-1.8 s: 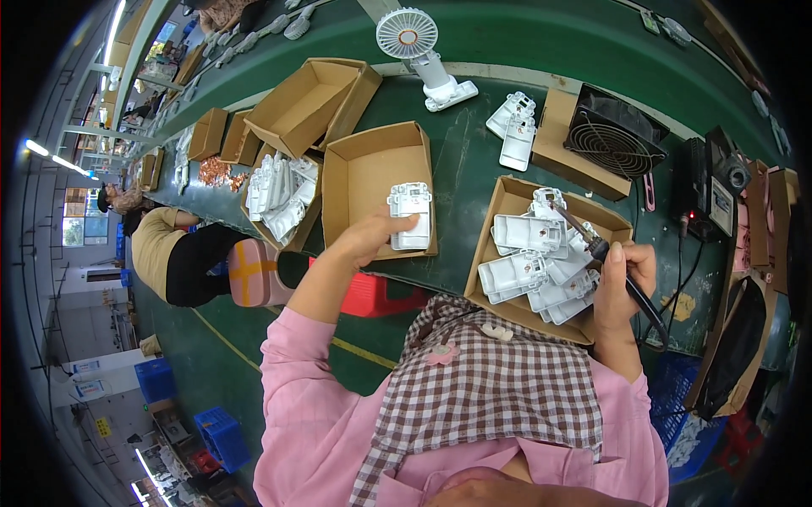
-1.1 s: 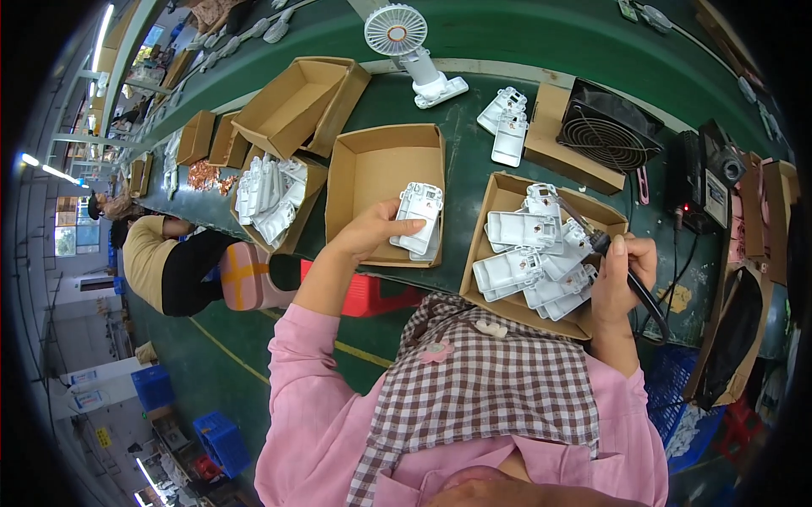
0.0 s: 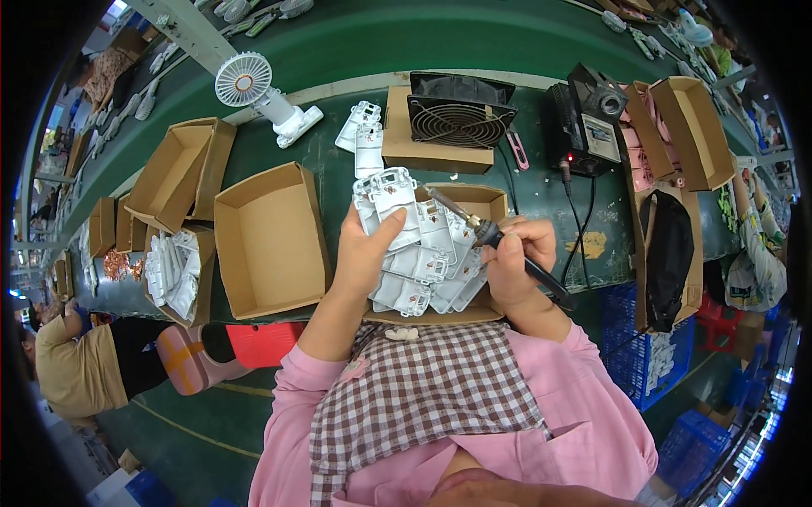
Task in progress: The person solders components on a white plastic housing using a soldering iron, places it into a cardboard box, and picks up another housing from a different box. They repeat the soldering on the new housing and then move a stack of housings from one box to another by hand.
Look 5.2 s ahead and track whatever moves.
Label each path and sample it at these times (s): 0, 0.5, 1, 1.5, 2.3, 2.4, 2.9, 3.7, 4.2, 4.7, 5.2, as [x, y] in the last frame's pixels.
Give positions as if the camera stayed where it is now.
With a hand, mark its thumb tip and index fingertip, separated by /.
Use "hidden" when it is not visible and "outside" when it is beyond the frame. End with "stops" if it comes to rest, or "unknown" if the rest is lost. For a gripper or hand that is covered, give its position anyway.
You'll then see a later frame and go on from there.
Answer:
black soldering iron: [500, 243] [484, 237] [482, 236] [483, 236] [484, 237] [490, 237] [487, 240] [485, 244] stops
white plastic housing: [397, 207] [402, 209] [404, 210] [405, 211] [408, 213] [411, 213] [432, 227] stops
white plastic housing: [376, 203] [382, 204] [383, 205] [385, 207] [386, 209] [385, 209] [396, 222] stops
left hand: [400, 214]/[393, 193] [406, 214]/[402, 201] [406, 215]/[402, 202] [407, 217]/[405, 202] [410, 218]/[404, 204] [414, 218]/[407, 201] [394, 210]/[403, 199] [386, 207]/[394, 187] [387, 209]/[398, 197] [393, 211]/[406, 201] [394, 213]/[407, 201]
right hand: [501, 240]/[510, 231] [475, 226]/[484, 231] [476, 224]/[484, 230] [478, 224]/[488, 230] [476, 227]/[486, 230] [487, 229]/[494, 231] [481, 232]/[491, 234] [477, 234]/[488, 237] unknown

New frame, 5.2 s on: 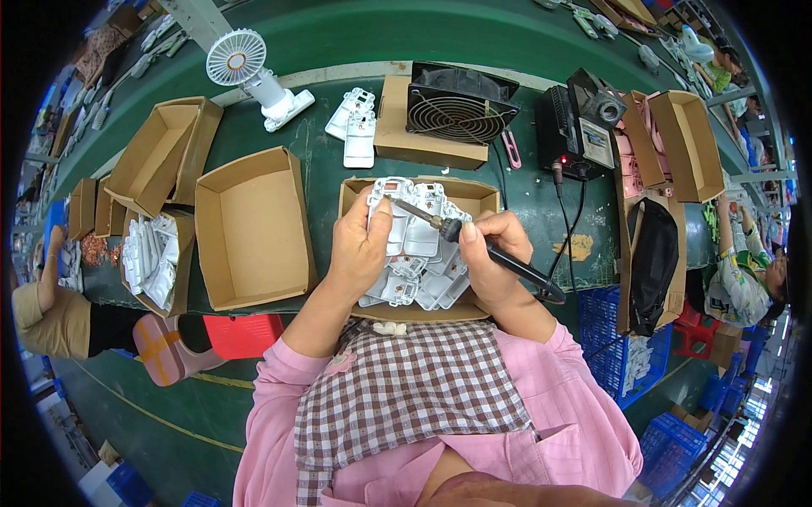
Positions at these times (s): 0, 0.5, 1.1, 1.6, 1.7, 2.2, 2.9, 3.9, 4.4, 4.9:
white plastic housing: [391, 215] [387, 213] [387, 214] [387, 213] [386, 213] [388, 213] [390, 217] [417, 211] stops
right hand: [461, 232]/[473, 234] [465, 231]/[477, 235] [461, 231]/[473, 235] [476, 229]/[487, 235] [474, 229]/[485, 235] [463, 230]/[475, 236] [482, 232]/[493, 235] [458, 230]/[470, 234] stops

